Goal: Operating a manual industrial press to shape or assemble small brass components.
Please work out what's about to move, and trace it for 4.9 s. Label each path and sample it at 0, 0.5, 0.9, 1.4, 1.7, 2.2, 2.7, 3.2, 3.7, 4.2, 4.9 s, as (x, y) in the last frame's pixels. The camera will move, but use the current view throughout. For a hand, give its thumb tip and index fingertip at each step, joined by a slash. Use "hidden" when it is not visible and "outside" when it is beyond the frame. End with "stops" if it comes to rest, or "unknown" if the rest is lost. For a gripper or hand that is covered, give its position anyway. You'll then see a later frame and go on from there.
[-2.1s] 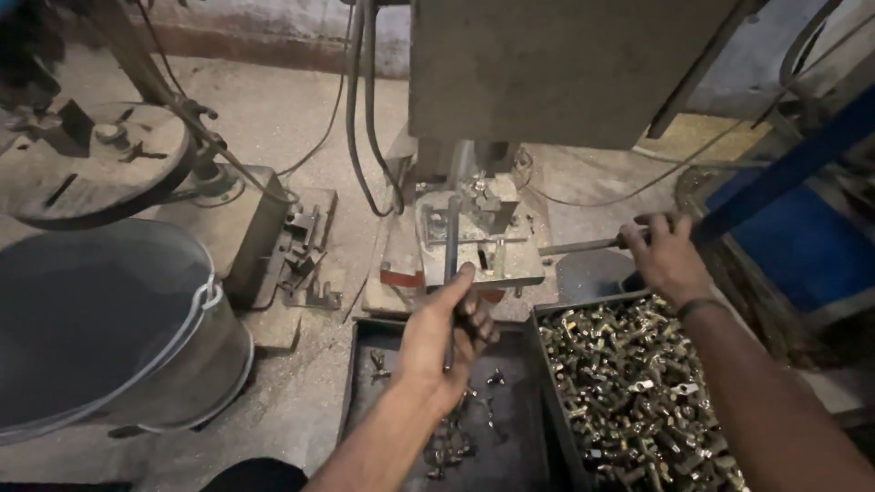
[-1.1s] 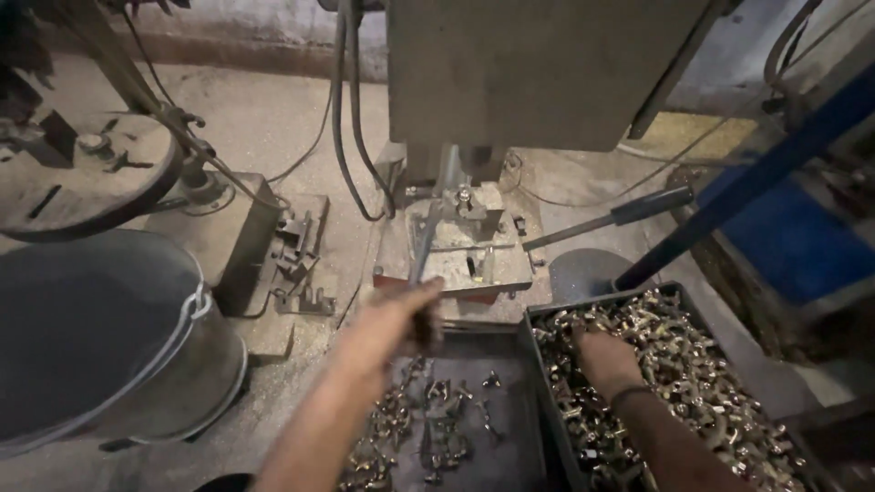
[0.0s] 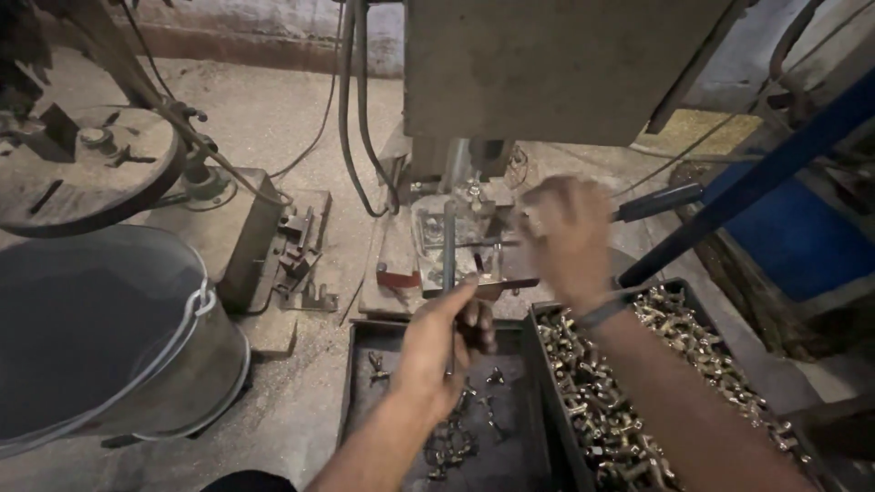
steel clamp lever rod: (450, 280) (450, 280) (452, 278) (440, 280) (417, 264) (408, 261) (450, 283) (452, 278) (452, 275) (415, 266) (416, 266)
press lever with black grip: (619, 213) (616, 246) (619, 246) (625, 211) (625, 211) (625, 211) (625, 211) (618, 246) (620, 237) (631, 215) (631, 215)
small brass fitting: hidden hidden hidden hidden (567, 313) (484, 225) (478, 187) (478, 187) (478, 187) (478, 187) hidden
left hand: (468, 283)/(466, 317) (465, 274)/(462, 314) (473, 276)/(464, 311) (466, 292)/(471, 305) (437, 281)/(440, 293) (428, 278)/(426, 287) (469, 281)/(466, 317) (471, 280)/(463, 306) (475, 277)/(471, 308) (433, 278)/(430, 290) (434, 278)/(435, 285)
right hand: (518, 220)/(531, 202) (632, 230)/(642, 220) (651, 221)/(660, 228) (582, 341)/(578, 310) (572, 338)/(568, 320) (489, 241)/(495, 223) (554, 186)/(557, 181) (639, 244)/(638, 227) (690, 229)/(688, 238) (624, 349)/(633, 338) (472, 218)/(479, 203)

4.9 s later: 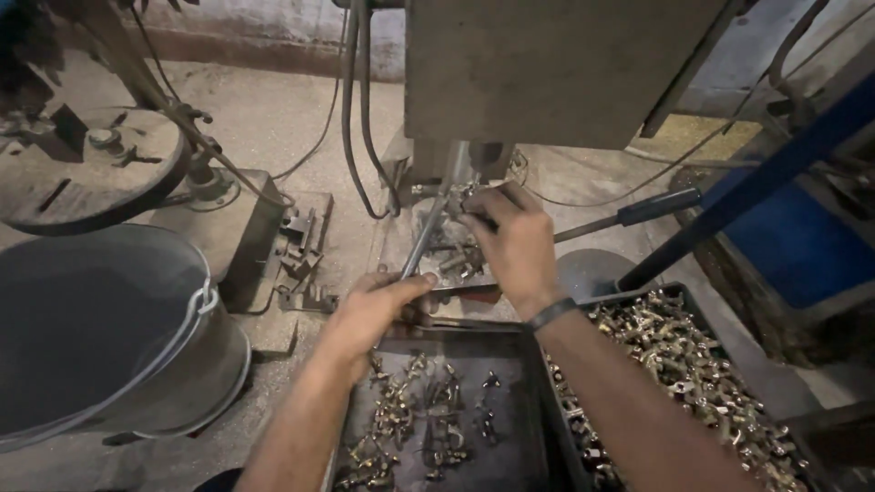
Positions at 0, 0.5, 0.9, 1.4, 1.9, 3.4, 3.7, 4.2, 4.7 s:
steel clamp lever rod: (409, 271) (445, 284) (447, 284) (443, 285) (393, 269) (446, 286) (450, 287) (446, 286) (406, 273)
press lever with black grip: (618, 219) (613, 229) (608, 256) (611, 228) (611, 228) (615, 246) (618, 261) (621, 225) (621, 225)
small brass fitting: hidden hidden hidden hidden (556, 320) (479, 200) stops
left hand: (426, 282)/(427, 289) (464, 286)/(462, 317) (467, 286)/(461, 319) (467, 289)/(460, 317) (410, 279)/(406, 292) (463, 280)/(465, 304) (467, 279)/(466, 304) (469, 290)/(470, 314) (425, 284)/(427, 302)
right hand: (464, 223)/(471, 209) (623, 213)/(633, 191) (621, 260)/(613, 241) (649, 264)/(642, 289) (550, 355)/(551, 339) (633, 227)/(647, 216) (629, 248)/(643, 240) (572, 376)/(562, 346) (561, 355)/(559, 334)

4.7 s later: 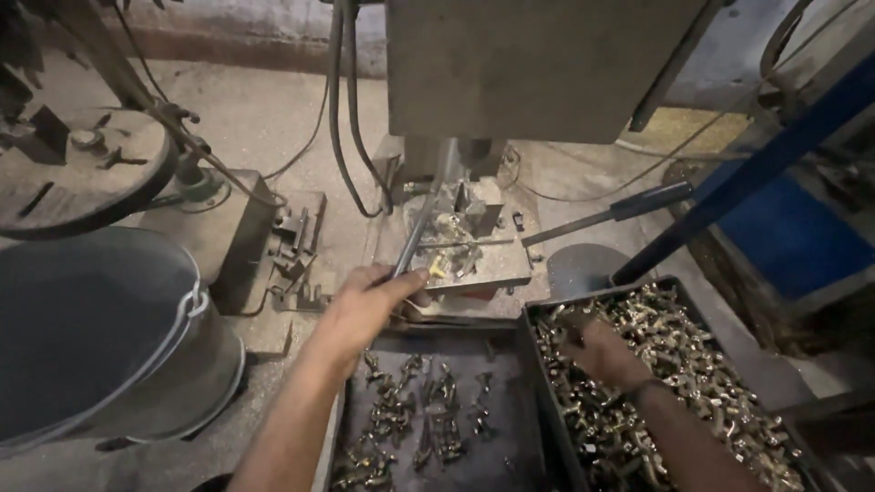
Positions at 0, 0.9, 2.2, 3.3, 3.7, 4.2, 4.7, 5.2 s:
steel clamp lever rod: (402, 267) (402, 264) (441, 277) (435, 276) (393, 253) (401, 256) (443, 281) (441, 277)
press lever with black grip: (610, 213) (610, 213) (611, 220) (615, 208) (615, 208) (615, 208) (615, 208) (606, 245)
small brass fitting: hidden (522, 282) (468, 187) (468, 187) (468, 187) hidden hidden hidden
small brass fitting: hidden hidden hidden hidden hidden (499, 241) (465, 185) (465, 185)
left hand: (421, 276)/(423, 295) (436, 238)/(431, 190) (463, 264)/(469, 290) (463, 281)/(471, 297) (413, 264)/(411, 265) (420, 267)/(420, 263) (468, 271)/(468, 297) (461, 265)/(465, 289)
right hand: (559, 346)/(557, 326) (508, 307)/(524, 277) (624, 206)/(635, 196) (549, 350)/(542, 325) (559, 352)/(542, 331) (501, 256)/(506, 241) (564, 179)/(572, 164) (615, 237)/(622, 231)

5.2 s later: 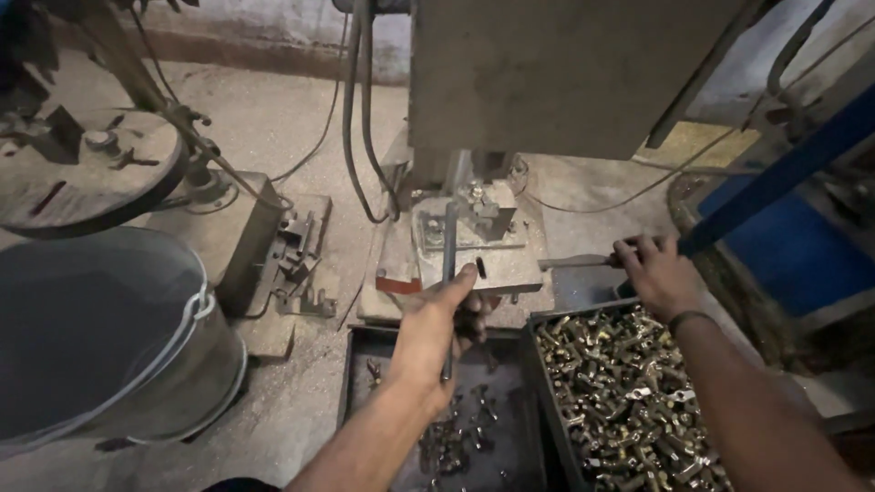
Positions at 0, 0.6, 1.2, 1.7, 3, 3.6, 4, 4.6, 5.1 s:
steel clamp lever rod: (448, 288) (444, 289) (402, 271) (406, 270) (452, 288) (443, 289) (406, 273) (438, 281) (447, 288)
press lever with black grip: (612, 260) (619, 232) (619, 232) (619, 232) (615, 265) (620, 226) (620, 226) (620, 226) (611, 242)
small brass fitting: hidden hidden hidden (508, 253) (479, 201) (479, 201) hidden hidden hidden
small brass fitting: hidden hidden hidden hidden hidden hidden (586, 332) (475, 201) (475, 201)
left hand: (469, 277)/(472, 301) (470, 281)/(472, 300) (424, 279)/(423, 284) (427, 279)/(430, 283) (473, 276)/(472, 307) (471, 289)/(469, 304) (427, 282)/(425, 292) (467, 289)/(475, 305) (469, 279)/(472, 294)
right hand: (620, 251)/(627, 246) (598, 343)/(599, 344) (564, 388)/(564, 372) (501, 282)/(497, 264) (621, 255)/(633, 246) (574, 389)/(572, 380) (574, 351)/(576, 344) (484, 236)/(500, 229) (617, 230)/(640, 212)

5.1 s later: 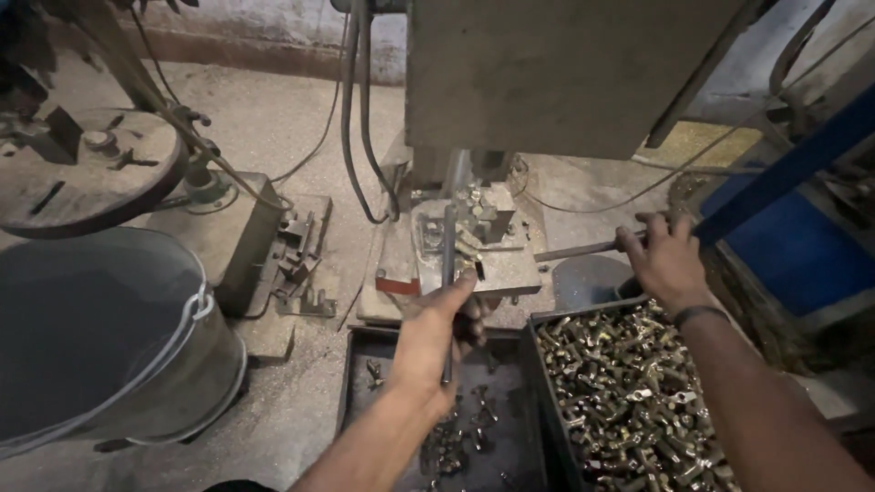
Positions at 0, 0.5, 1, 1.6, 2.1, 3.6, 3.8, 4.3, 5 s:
steel clamp lever rod: (447, 291) (448, 289) (443, 295) (406, 274) (398, 279) (448, 292) (452, 291) (454, 298) (411, 276)
press lever with black grip: (615, 243) (612, 261) (624, 229) (624, 229) (624, 229) (618, 253) (618, 265) (630, 237) (630, 237)
small brass fitting: hidden hidden hidden hidden (561, 334) (483, 203) (483, 203) (483, 203) hidden
left hand: (470, 282)/(473, 297) (474, 282)/(483, 292) (466, 295)/(446, 298) (430, 284)/(428, 284) (438, 250)/(442, 223) (473, 276)/(475, 301) (474, 279)/(486, 296) (477, 281)/(480, 305) (430, 284)/(433, 294)
right hand: (621, 231)/(645, 213) (630, 252)/(630, 256) (590, 411)/(580, 387) (581, 416)/(570, 397) (558, 355)/(561, 340) (625, 246)/(635, 229) (623, 258)/(629, 254) (593, 387)/(589, 378) (568, 317)/(571, 303)

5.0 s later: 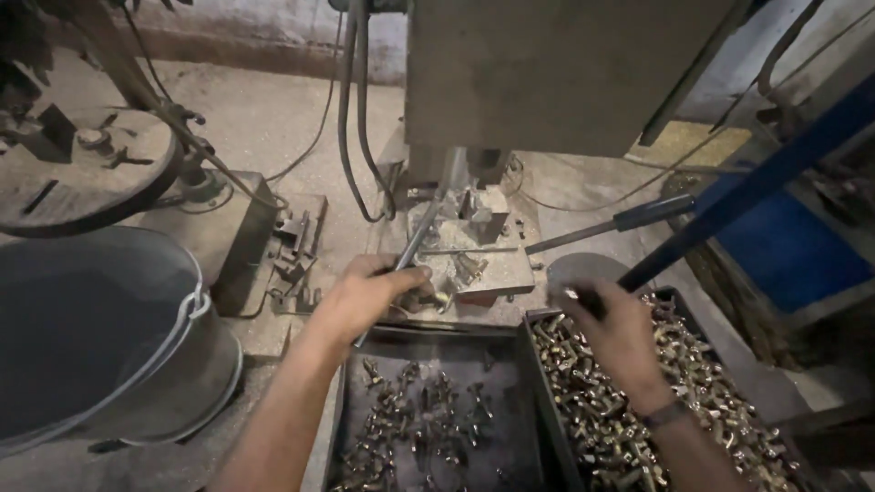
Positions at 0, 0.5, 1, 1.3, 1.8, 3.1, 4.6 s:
steel clamp lever rod: (402, 267) (424, 272) (439, 287) (442, 285) (438, 281) (402, 265) (444, 281)
press lever with black grip: (612, 224) (612, 224) (604, 243) (606, 258) (613, 227) stops
small brass fitting: (570, 294) (467, 193) (469, 193) (469, 193) (469, 193) hidden hidden
small brass fitting: hidden hidden hidden hidden hidden (491, 238) (474, 190)
left hand: (421, 274)/(424, 285) (449, 284)/(443, 296) (462, 275)/(465, 298) (463, 274)/(469, 289) (464, 274)/(467, 298) (426, 274)/(419, 280) (470, 273)/(471, 296)
right hand: (556, 306)/(558, 292) (466, 215)/(480, 205) (620, 232)/(632, 217) (619, 248)/(627, 237) (608, 324)/(604, 317) (485, 271)/(491, 259) (653, 261)/(665, 255)

